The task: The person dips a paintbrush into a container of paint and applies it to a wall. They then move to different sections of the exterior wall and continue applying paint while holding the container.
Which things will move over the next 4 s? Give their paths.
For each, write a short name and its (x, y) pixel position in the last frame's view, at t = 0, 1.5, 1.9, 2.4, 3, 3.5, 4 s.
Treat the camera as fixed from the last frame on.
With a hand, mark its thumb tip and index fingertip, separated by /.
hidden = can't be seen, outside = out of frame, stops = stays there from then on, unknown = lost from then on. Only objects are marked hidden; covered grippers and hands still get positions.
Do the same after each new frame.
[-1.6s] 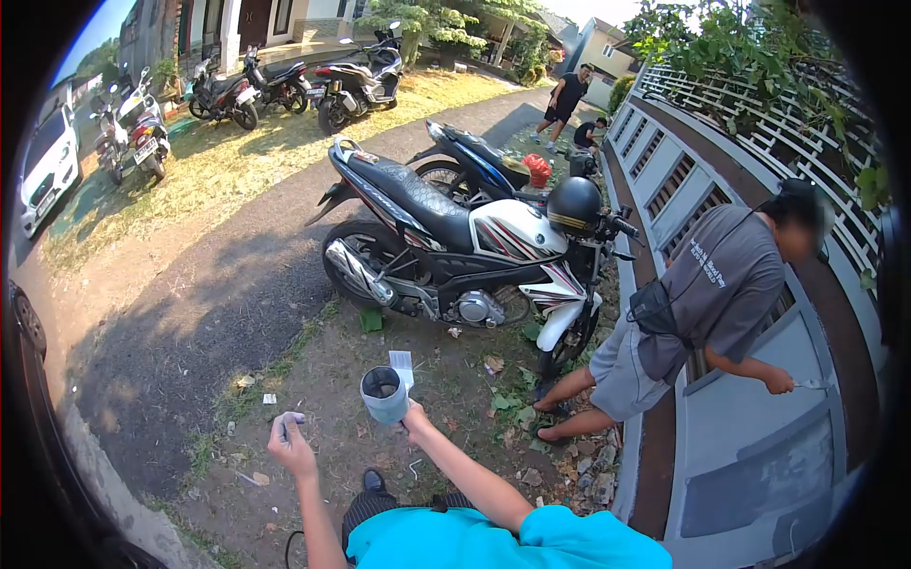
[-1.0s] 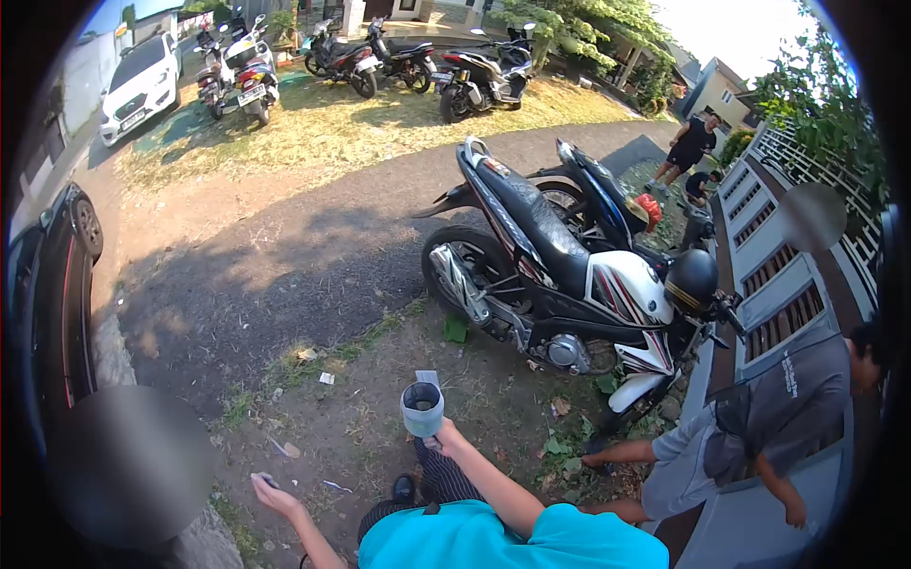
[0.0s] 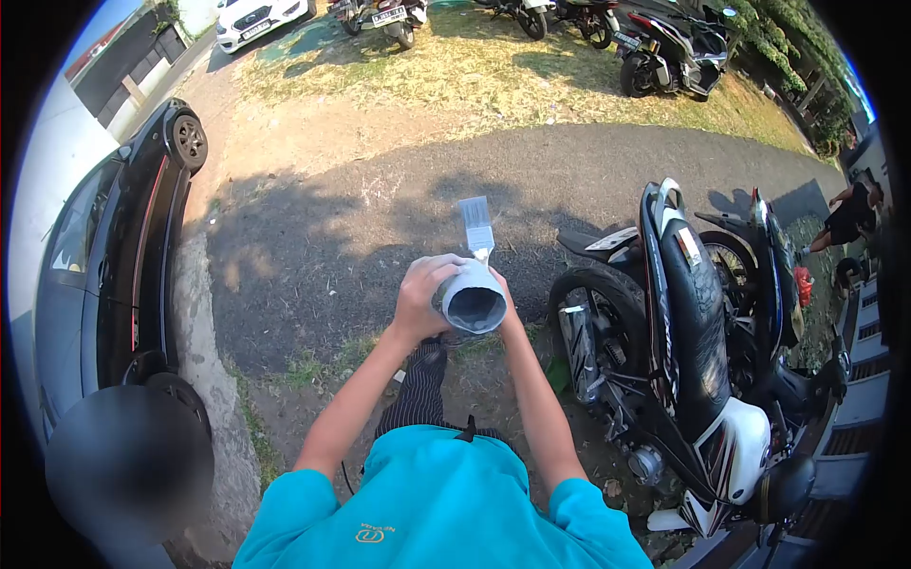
grey plastic paint container: (471, 297) (497, 13) outside outside (676, 5) (746, 98) (764, 108)
flat paintbrush: (480, 242) (580, 131) (595, 112) (633, 116) (690, 154) (751, 133) (780, 133)
left hand: (473, 306)/(459, 268) (500, 23)/(494, 2) outside outside (679, 14)/outside (742, 102)/(748, 96) (761, 109)/(767, 109)
right hand: (477, 265)/(468, 269) (577, 133)/(572, 141) (590, 113)/(584, 117) (629, 116)/(623, 120) (686, 151)/(682, 153) (746, 128)/(740, 130) (769, 122)/(770, 129)

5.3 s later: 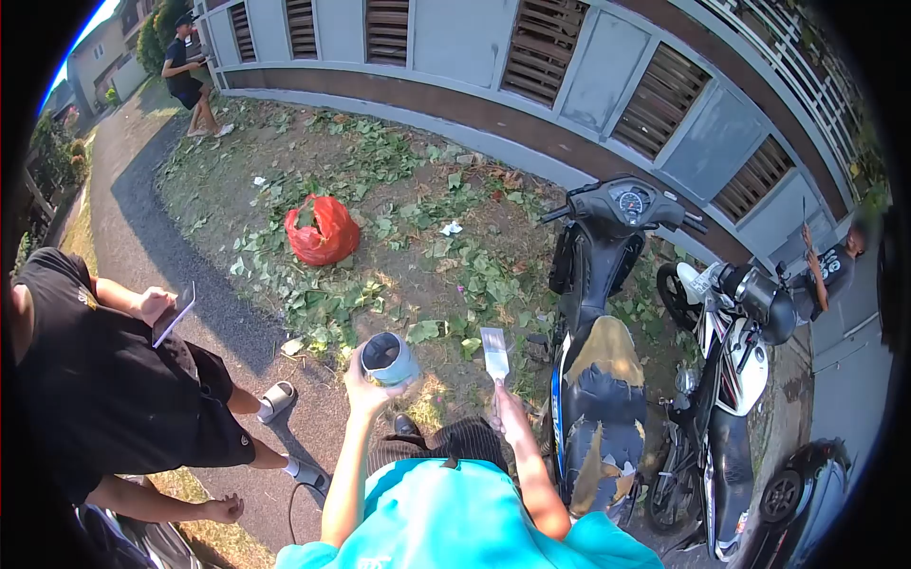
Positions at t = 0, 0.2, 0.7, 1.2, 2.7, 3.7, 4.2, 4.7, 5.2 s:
grey plastic paint container: (387, 360) (362, 295) (345, 163) (368, 115) (368, 51) (376, 28) (360, 34) (376, 33) (377, 26)
flat paintbrush: (497, 366) (473, 319) (437, 187) (444, 117) (422, 32) (413, 5) (398, 22) (419, 34) (428, 43)
left hand: (409, 377)/(378, 342) (383, 312)/(354, 279) (360, 170)/(337, 158) (376, 118)/(365, 115) (377, 53)/(367, 51) (379, 30)/(377, 27) (367, 34)/(356, 33) (383, 33)/(372, 32) (383, 28)/(373, 25)
right hand: (499, 382)/(495, 402) (475, 335)/(470, 353) (439, 192)/(436, 204) (446, 120)/(442, 128) (419, 36)/(418, 39) (410, 7)/(406, 10) (397, 25)/(394, 29) (418, 36)/(415, 40) (425, 43)/(425, 51)

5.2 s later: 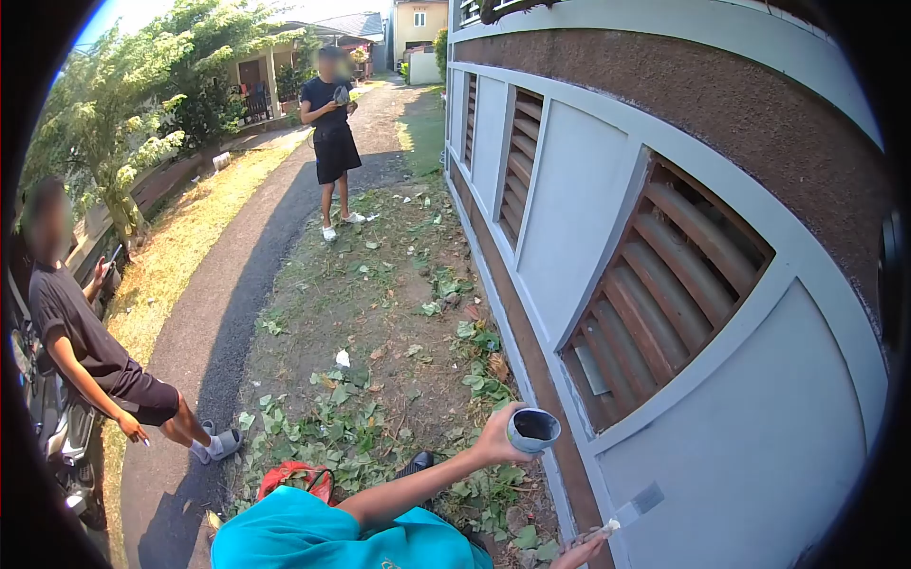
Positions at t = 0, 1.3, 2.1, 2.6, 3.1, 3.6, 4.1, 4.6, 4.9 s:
grey plastic paint container: (532, 430) (511, 467) (531, 467) (534, 474) (536, 487) (525, 499) (474, 499) (453, 498) (457, 526)
flat paintbrush: (619, 519) (608, 536) (610, 538) (611, 541) (609, 558) outside outside outside outside
left hand: (538, 454)/(531, 411) (519, 490)/(514, 453) (531, 489)/(535, 455) (534, 496)/(541, 459) (536, 512)/(541, 472) (525, 525)/(533, 487) (480, 525)/(483, 485) (460, 522)/(464, 487) (461, 548)/(468, 515)
right hand: (606, 527)/(598, 523) (596, 542)/(589, 541) (596, 547)/(590, 550) (595, 556)/(589, 561) (601, 553)/(593, 551) outside outside outside outside

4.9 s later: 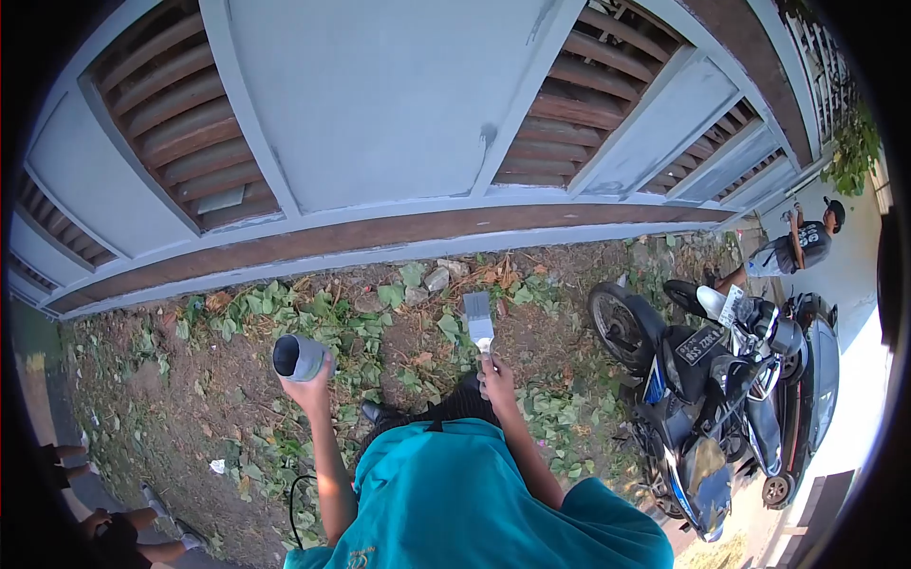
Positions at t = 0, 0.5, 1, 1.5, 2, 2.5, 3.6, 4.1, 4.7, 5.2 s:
grey plastic paint container: (299, 358) (434, 318) (469, 316) (523, 277) (512, 274) (412, 294) (575, 296) (582, 281) (602, 280) (623, 278)
flat paintbrush: (483, 334) (586, 317) (580, 240) (601, 289) (643, 294) (617, 252) (566, 283) (583, 263) (615, 263) (618, 249)
left hand: (325, 356)/(289, 345) (461, 323)/(423, 308) (495, 321)/(460, 309) (543, 291)/(516, 265) (532, 293)/(506, 262) (433, 295)/(397, 279) (582, 323)/(574, 280) (612, 303)/(596, 264) (565, 253)/(569, 252) (559, 212)/(565, 206)
right hand: (485, 356)/(476, 361) (583, 333)/(574, 336) (592, 259)/(579, 269) (612, 307)/(600, 319) (652, 316)/(629, 315) (624, 275)/(605, 280) (564, 298)/(547, 303) (577, 283)/(565, 283) (612, 281)/(603, 279) (618, 276)/(614, 277)

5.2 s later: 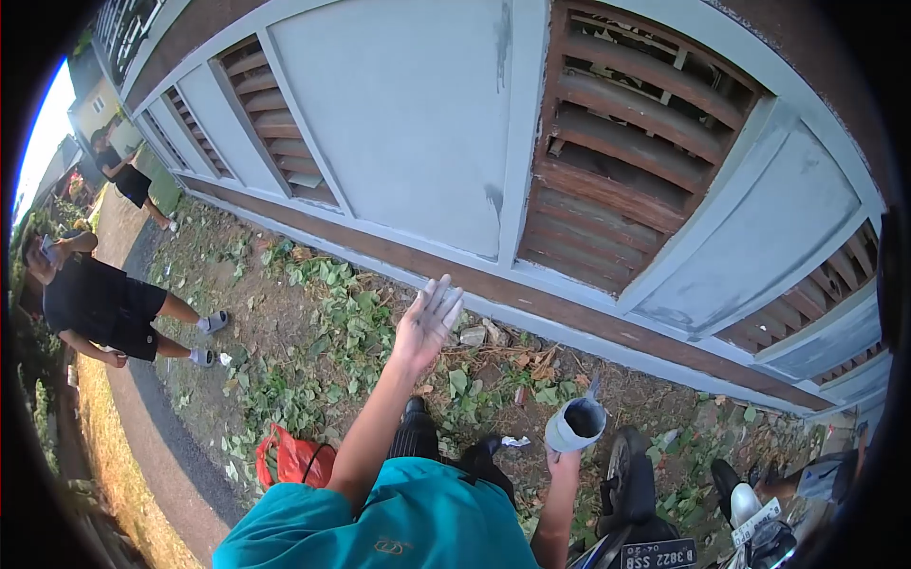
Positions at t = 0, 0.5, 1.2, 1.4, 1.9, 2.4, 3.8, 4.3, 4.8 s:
grey plastic paint container: (575, 425) (556, 414) (424, 368) (395, 325) (436, 278) (483, 241) (475, 196) (477, 190) (439, 177)
flat paintbrush: (592, 388) (571, 379) (474, 368) (473, 359) (516, 320) (525, 287) (514, 219) (500, 207) (458, 188)
left hand: (421, 287)/(435, 283) (344, 253)/(385, 228) (395, 387)/(417, 338) (391, 354)/(403, 316) (436, 292)/(433, 252) (479, 260)/(485, 219) (472, 206)/(472, 173) (473, 193)/(473, 165) (438, 188)/(436, 156)
right hand: (569, 420)/(565, 418) (549, 414)/(542, 412) (442, 384)/(447, 380) (449, 369)/(445, 371) (506, 362)/(521, 344) (538, 334)/(550, 315) (511, 241)/(534, 230) (494, 219)/(511, 210) (467, 202)/(487, 199)

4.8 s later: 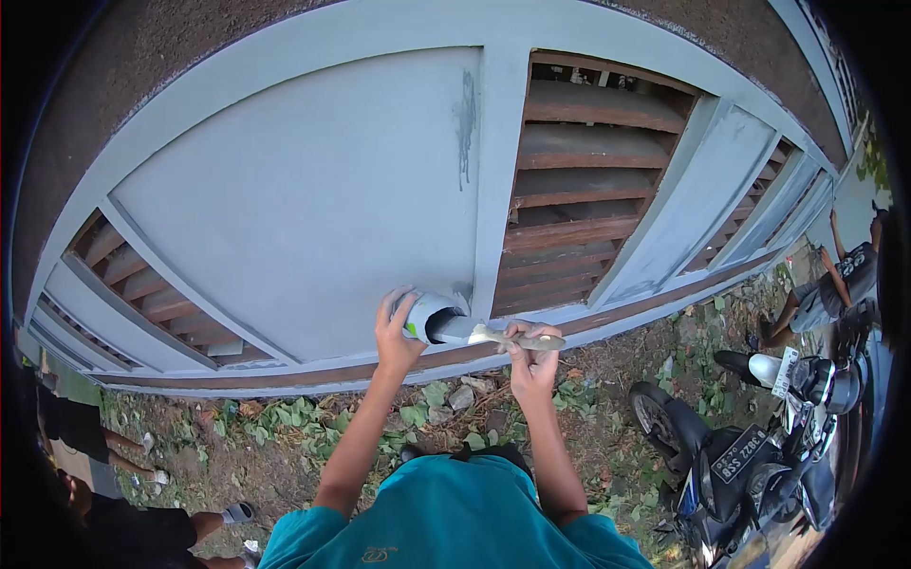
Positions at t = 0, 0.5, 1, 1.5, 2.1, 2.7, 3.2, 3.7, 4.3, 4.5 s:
grey plastic paint container: (431, 317) (416, 365) (422, 363) (448, 360) (440, 406) (358, 407) (346, 412) (341, 410) (368, 402) (401, 394)
flat paintbrush: (487, 333) (478, 375) (473, 376) (493, 381) (504, 395) (526, 390) (469, 414) (444, 432) (491, 410) (527, 399)
left hand: (432, 327)/(417, 296) (426, 385)/(405, 345) (440, 388)/(421, 346) (476, 380)/(450, 346) (466, 417)/(437, 399) (380, 421)/(356, 399) (363, 432)/(347, 403) (354, 429)/(338, 403) (380, 415)/(356, 395) (412, 408)/(387, 388)
right hand: (506, 344)/(529, 332) (526, 398)/(522, 398) (527, 400)/(513, 403) (534, 411)/(529, 408) (520, 431)/(515, 416) (525, 426)/(522, 415) (472, 449)/(469, 438) (449, 458)/(447, 454) (499, 437)/(497, 432) (534, 426)/(529, 422)

